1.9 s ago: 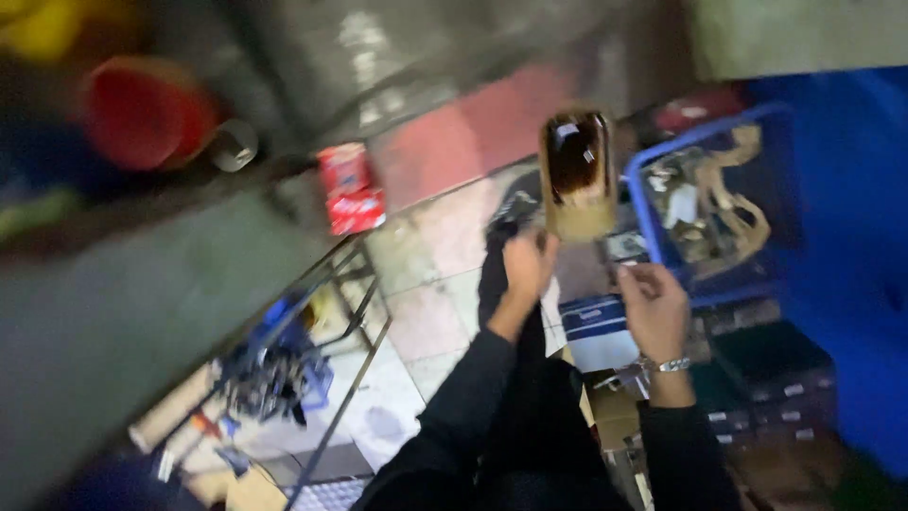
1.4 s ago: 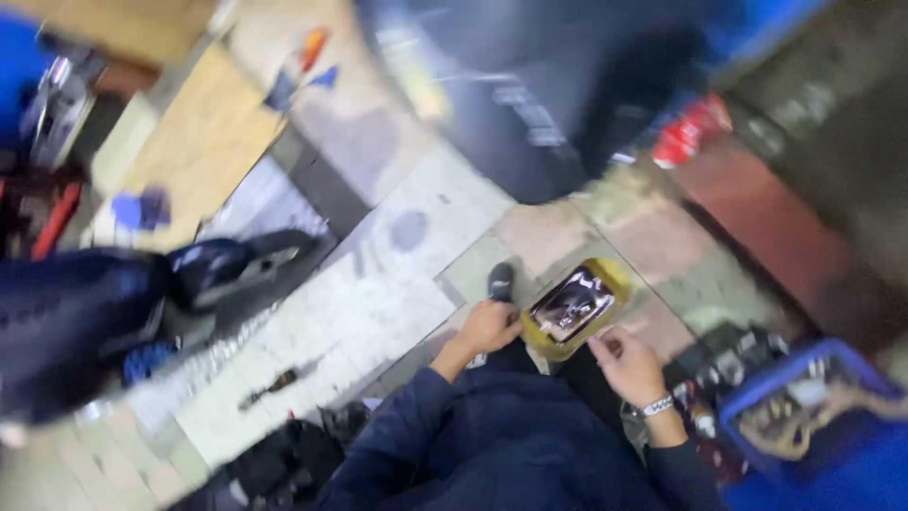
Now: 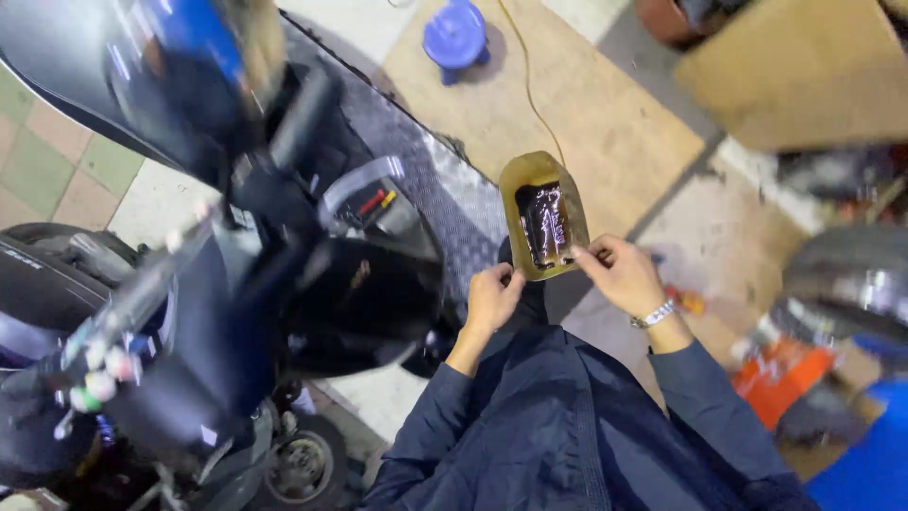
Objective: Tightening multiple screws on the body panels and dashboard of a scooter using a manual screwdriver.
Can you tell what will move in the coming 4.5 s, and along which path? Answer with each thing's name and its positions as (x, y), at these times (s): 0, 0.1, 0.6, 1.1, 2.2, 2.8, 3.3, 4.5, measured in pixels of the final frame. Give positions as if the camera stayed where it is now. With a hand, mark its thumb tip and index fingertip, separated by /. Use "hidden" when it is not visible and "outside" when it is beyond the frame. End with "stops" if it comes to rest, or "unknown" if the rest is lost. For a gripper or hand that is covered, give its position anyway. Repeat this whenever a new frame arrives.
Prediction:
yellow plastic oil pan: (543, 216) (529, 150) outside outside (320, 82) (301, 70) hidden hidden
left hand: (520, 274)/(514, 288) (514, 208)/(510, 225) (397, 12)/(410, 38) outside (309, 88)/(314, 95) (314, 72)/(323, 77) (321, 122)/(326, 112) (288, 162)/(276, 148)
right hand: (576, 253)/(588, 259) (555, 180)/(569, 192) outside outside (320, 75)/(326, 75) (323, 70)/(325, 70) (296, 114)/(300, 127) (260, 286)/(278, 283)

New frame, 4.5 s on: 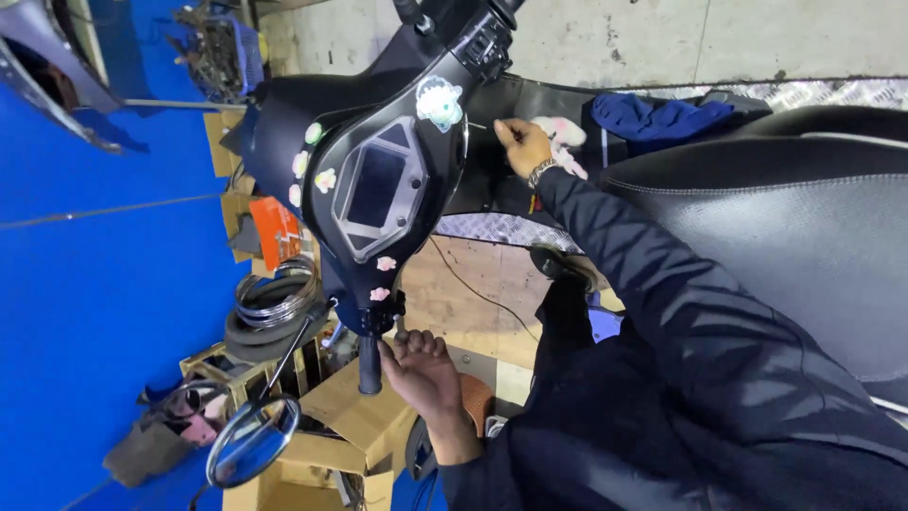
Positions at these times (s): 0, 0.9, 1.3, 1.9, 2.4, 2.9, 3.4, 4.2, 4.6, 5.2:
key with pink plush keychain: (559, 142) (495, 107) (490, 114) (502, 158) stops
left hand: (383, 346)/(404, 344) (351, 355)/(369, 375) (357, 350)/(370, 364) (383, 330)/(352, 323) (383, 333)/(359, 333) (390, 329)/(362, 327) stops
right hand: (496, 124)/(495, 130) (465, 119)/(468, 124) (482, 111)/(488, 116) (499, 104)/outside (524, 69)/outside (531, 68)/outside (531, 65)/outside (529, 66)/outside (529, 66)/outside (533, 56)/outside

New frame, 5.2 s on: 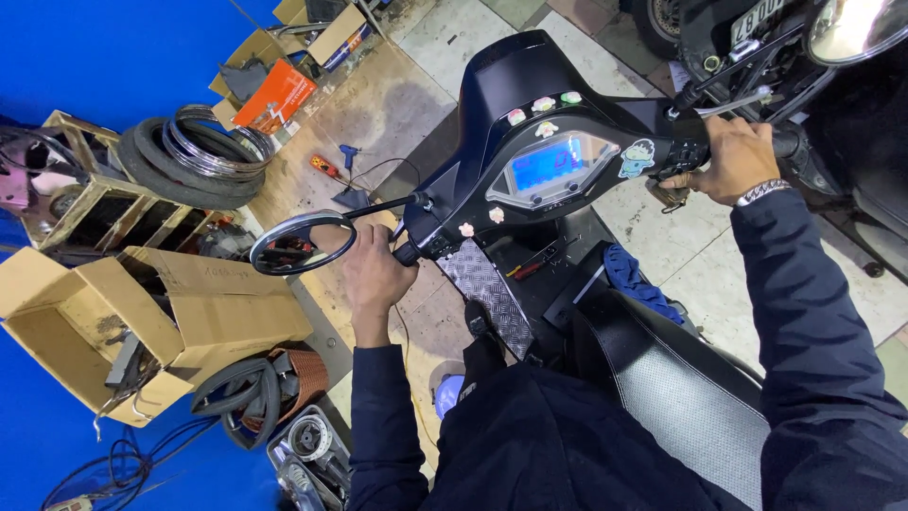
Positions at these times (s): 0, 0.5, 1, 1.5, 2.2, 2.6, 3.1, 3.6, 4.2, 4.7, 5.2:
left hand: (410, 259)/(388, 238) (410, 261)/(389, 239) (409, 261)/(388, 239) (402, 259)/(384, 236) (408, 261)/(387, 224) (410, 258)/(382, 213) (407, 258)/(391, 233) (402, 259)/(390, 244) (405, 259)/(390, 243) (408, 261)/(391, 229) (411, 261)/(389, 220)
right hand: (663, 188)/(697, 132) (662, 189)/(698, 132) (658, 189)/(699, 117) (675, 169)/(709, 134) (689, 178)/(709, 120) (682, 175)/(711, 129) (664, 189)/(701, 120) (660, 190)/(693, 131) (666, 190)/(700, 144) (711, 161)/(715, 141) (707, 164)/(717, 150)

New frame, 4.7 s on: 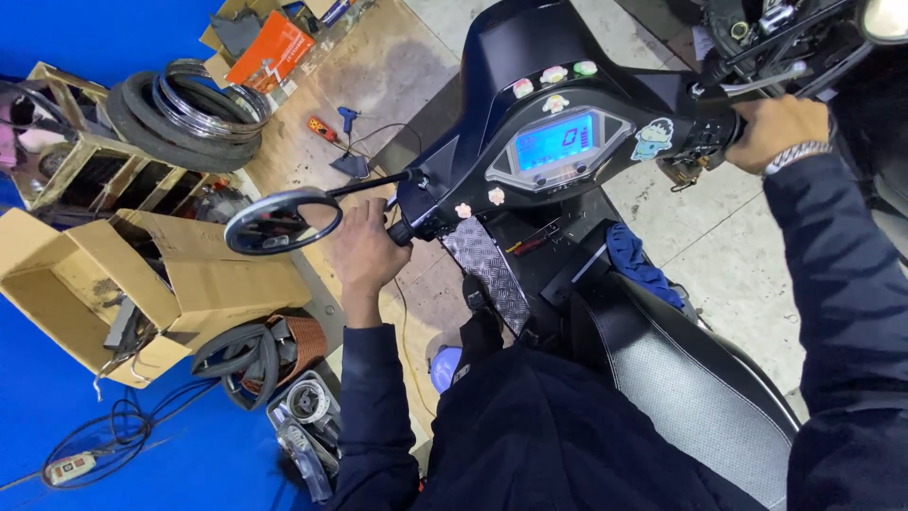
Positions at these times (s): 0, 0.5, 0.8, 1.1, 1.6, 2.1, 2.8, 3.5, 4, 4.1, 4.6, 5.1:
red-handled screwdriver: (535, 243) (535, 243) (535, 243) (535, 243) (535, 243) (535, 243) (535, 243) (535, 243) (535, 243) (535, 243) (543, 230) (554, 219)
left hand: (403, 239)/(386, 206) (406, 239)/(384, 195) (404, 240)/(384, 194) (405, 240)/(383, 194) (407, 240)/(383, 193) (407, 239)/(383, 192) (407, 238)/(382, 190) (428, 258)/(405, 239) (484, 300)/(484, 292) (483, 294)/(484, 285) (540, 248)/(548, 247) (556, 248)/(560, 250)
right hand: (731, 142)/(738, 120) (727, 146)/(739, 130) (723, 129)/(737, 119) (728, 139)/(739, 124) (725, 142)/(740, 131) (749, 131)/(758, 87) (690, 74)/(712, 80) (621, 240)/(636, 233) (489, 303)/(492, 303) (481, 292)/(491, 283) (500, 248)/(502, 251) (514, 250)/(521, 251)

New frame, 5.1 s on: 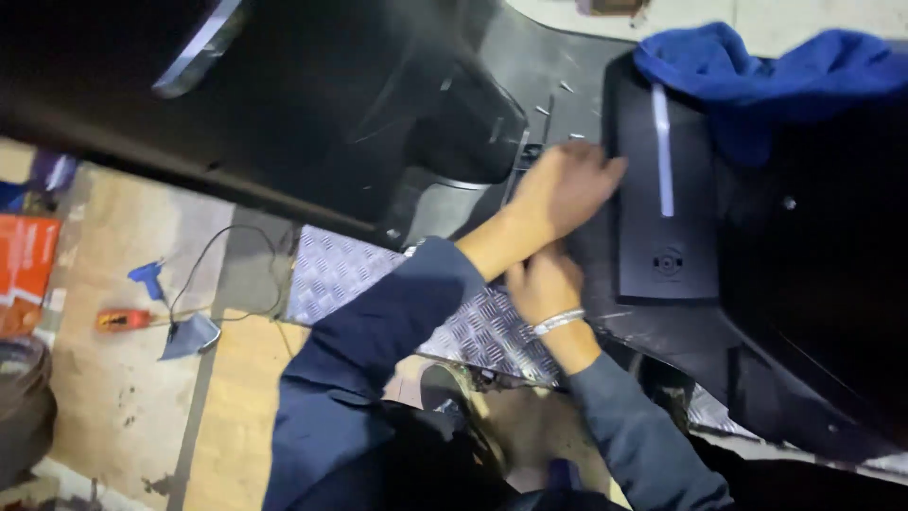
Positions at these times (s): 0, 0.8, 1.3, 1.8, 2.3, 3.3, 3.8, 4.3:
red-handled screwdriver: (542, 149) (539, 253) (541, 246) (561, 231) (650, 252) hidden hidden hidden
small silver screw: hidden (346, 87) (342, 57) (330, 78) (320, 11) hidden hidden hidden
left hand: (603, 175)/(611, 171) (310, 96)/(360, 57) (296, 37)/(358, 25) (280, 42)/(344, 51) outside/(348, 45) unknown
right hand: (517, 256)/(531, 250) (576, 341)/(583, 295) (587, 327)/(599, 281) (640, 279)/(603, 235) (732, 361)/(701, 300) unknown

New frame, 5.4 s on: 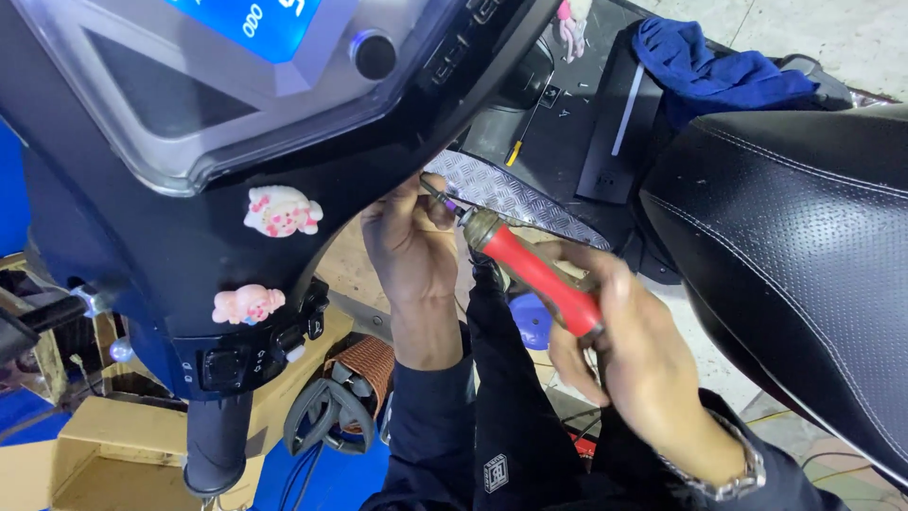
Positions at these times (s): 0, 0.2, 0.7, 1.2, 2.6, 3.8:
red-handled screwdriver: (505, 250) (499, 249) (506, 243) (494, 252) (488, 238) (493, 231)
left hand: (416, 176)/(407, 175) (412, 174)/(408, 167) (401, 170)/(401, 158) (386, 162)/(399, 168) (373, 161)/(384, 161) (373, 147)/(377, 135)
right hand: (600, 298)/(544, 262) (551, 327)/(570, 274) (593, 275)/(532, 294) (539, 318)/(553, 290) (527, 302)/(545, 257) (522, 263)/(510, 244)

